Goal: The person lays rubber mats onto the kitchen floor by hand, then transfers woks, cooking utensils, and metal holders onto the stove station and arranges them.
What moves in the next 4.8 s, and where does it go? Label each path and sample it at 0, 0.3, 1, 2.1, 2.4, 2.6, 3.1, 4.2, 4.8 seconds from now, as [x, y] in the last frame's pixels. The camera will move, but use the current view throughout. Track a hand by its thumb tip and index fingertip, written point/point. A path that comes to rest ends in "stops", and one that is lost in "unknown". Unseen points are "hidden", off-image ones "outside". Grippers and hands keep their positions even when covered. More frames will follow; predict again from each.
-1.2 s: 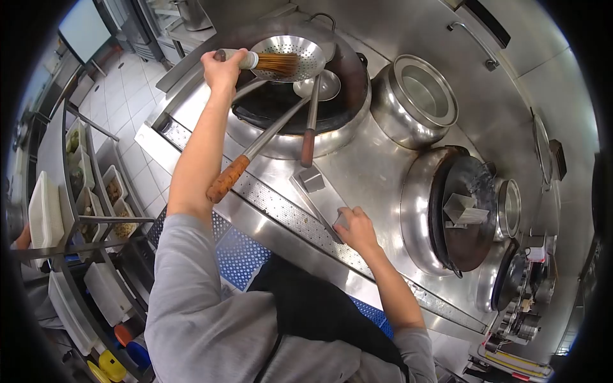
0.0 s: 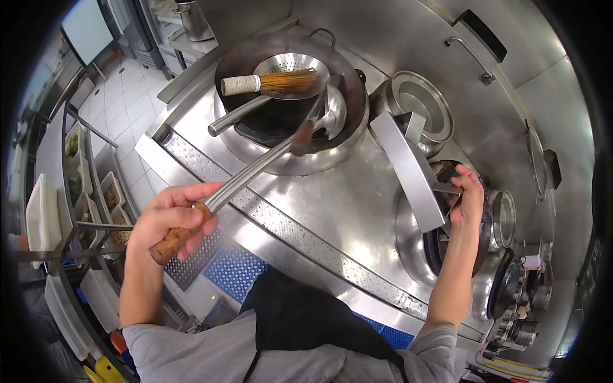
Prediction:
long steel ladle with light wooden handle: [257, 167] [295, 164] [293, 120] [331, 126] [331, 126] hidden hidden hidden hidden
angular steel holder: [412, 172] [395, 143] [309, 85] [348, 98] [348, 98] hidden hidden hidden hidden
left hand: [200, 216]/[225, 187] [249, 213]/[273, 194] [292, 146]/[283, 127] [359, 193]/[365, 169] [437, 289]/[449, 278] [431, 350]/[439, 346] [429, 374]/[434, 369] [459, 360]/[459, 359] [457, 371]/[457, 370]
right hand: [456, 176]/[459, 167] [437, 153]/[438, 146] [337, 78]/[341, 76] [417, 264]/[405, 280] [369, 353]/[369, 352] [351, 372]/[348, 369] [370, 373]/[363, 371] outside outside

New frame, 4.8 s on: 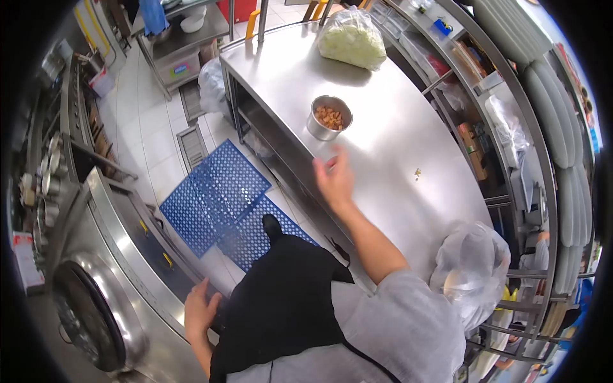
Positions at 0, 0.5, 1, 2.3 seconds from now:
small steel cup of food: [329, 118] [289, 51] [298, 29] hidden
left hand: [217, 296]/[205, 279] [213, 250]/[202, 232] [228, 234]/[221, 220] [289, 363]/[278, 353]
right hand: [318, 162]/[328, 157] [286, 59]/[297, 56] [300, 87]/[303, 102] [354, 295]/[357, 293]

